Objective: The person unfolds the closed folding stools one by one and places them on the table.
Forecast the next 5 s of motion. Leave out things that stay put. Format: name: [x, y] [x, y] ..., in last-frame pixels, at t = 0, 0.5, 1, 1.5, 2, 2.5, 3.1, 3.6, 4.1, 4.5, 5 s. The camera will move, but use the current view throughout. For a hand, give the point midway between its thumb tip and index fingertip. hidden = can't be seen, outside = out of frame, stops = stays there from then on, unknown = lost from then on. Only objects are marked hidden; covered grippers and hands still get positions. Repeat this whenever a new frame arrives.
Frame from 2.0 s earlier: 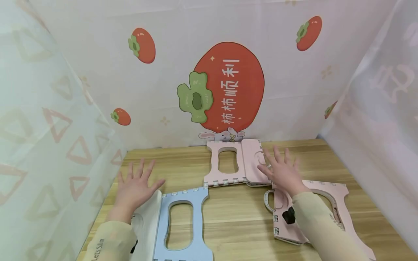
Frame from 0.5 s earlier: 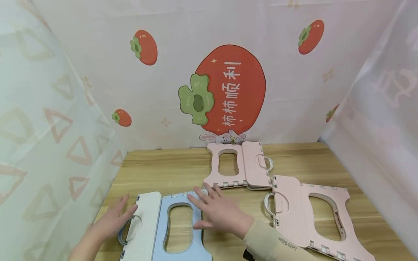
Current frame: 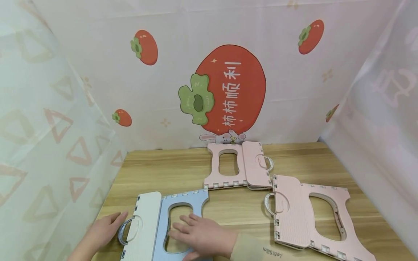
blue and white folding stool: [163, 228] [163, 228] [163, 229] [163, 228] [159, 227] [156, 225] [161, 219] [162, 214] [164, 212] [165, 209] [168, 204]
left hand: [119, 214] [122, 220] [124, 225] [121, 226] [115, 226] [111, 226] [117, 216] [118, 208] [116, 205] [117, 202] [121, 195]
right hand: [172, 249] [169, 260] [168, 260] [167, 260] [165, 260] [166, 257] [176, 242] [179, 237] [181, 236] [182, 235] [185, 231]

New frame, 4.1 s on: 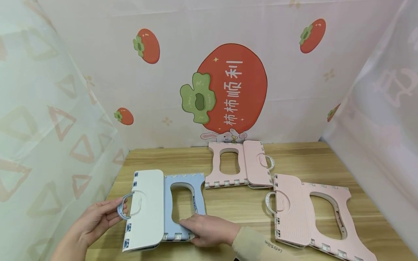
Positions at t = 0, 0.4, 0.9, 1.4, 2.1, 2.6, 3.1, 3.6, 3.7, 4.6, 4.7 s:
blue and white folding stool: [165, 209] [166, 206] [169, 202] [172, 197] [176, 192] [180, 189] [183, 188] [185, 186] [185, 186] [189, 183] [189, 183]
left hand: [118, 202] [119, 199] [123, 192] [129, 184] [140, 174] [146, 169] [153, 166] [158, 162] [159, 161] [166, 157] [167, 157]
right hand: [182, 233] [183, 232] [186, 229] [191, 229] [193, 226] [194, 224] [195, 223] stops

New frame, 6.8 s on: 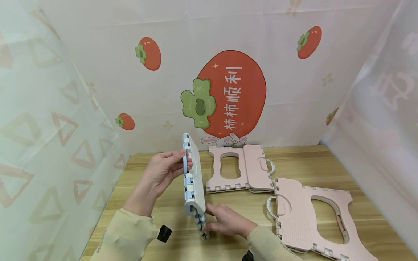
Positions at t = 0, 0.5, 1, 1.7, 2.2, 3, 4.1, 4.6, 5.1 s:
left hand: [183, 154] [186, 152] [186, 152] [176, 156] [173, 173] [180, 204] [193, 216] stops

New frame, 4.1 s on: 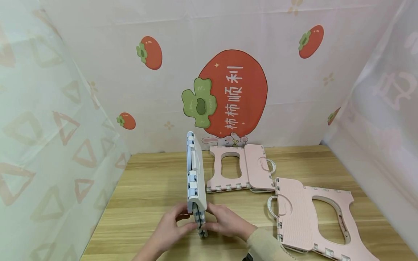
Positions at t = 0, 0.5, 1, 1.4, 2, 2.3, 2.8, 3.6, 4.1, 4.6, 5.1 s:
blue and white folding stool: [197, 183] [197, 183] [197, 183] [196, 183] [195, 182] [194, 182] [192, 183] [190, 183] [189, 183] stops
left hand: [194, 216] [194, 215] [193, 213] [194, 214] [191, 213] [189, 214] [185, 216] [181, 214] [179, 214] [176, 215] [173, 215]

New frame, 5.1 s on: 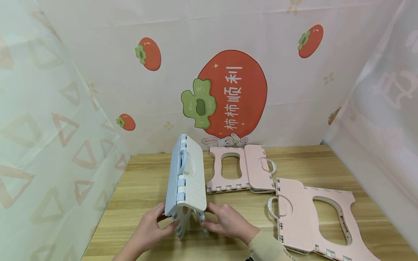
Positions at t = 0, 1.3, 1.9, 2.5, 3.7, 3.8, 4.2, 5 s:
left hand: [173, 216] [169, 214] [169, 213] [167, 213] [165, 212] stops

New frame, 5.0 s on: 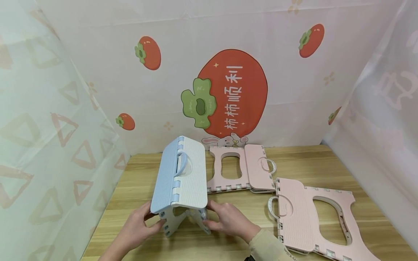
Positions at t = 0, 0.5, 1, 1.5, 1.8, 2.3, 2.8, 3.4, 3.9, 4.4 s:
left hand: [162, 212] [162, 212] [161, 212] [160, 212] [160, 212] [159, 212] [158, 212] [143, 201] [143, 186] [152, 178]
right hand: [199, 215] [199, 215] [199, 214] [199, 214] [200, 214] [199, 214] [199, 214] [208, 200] [210, 187] [206, 179]

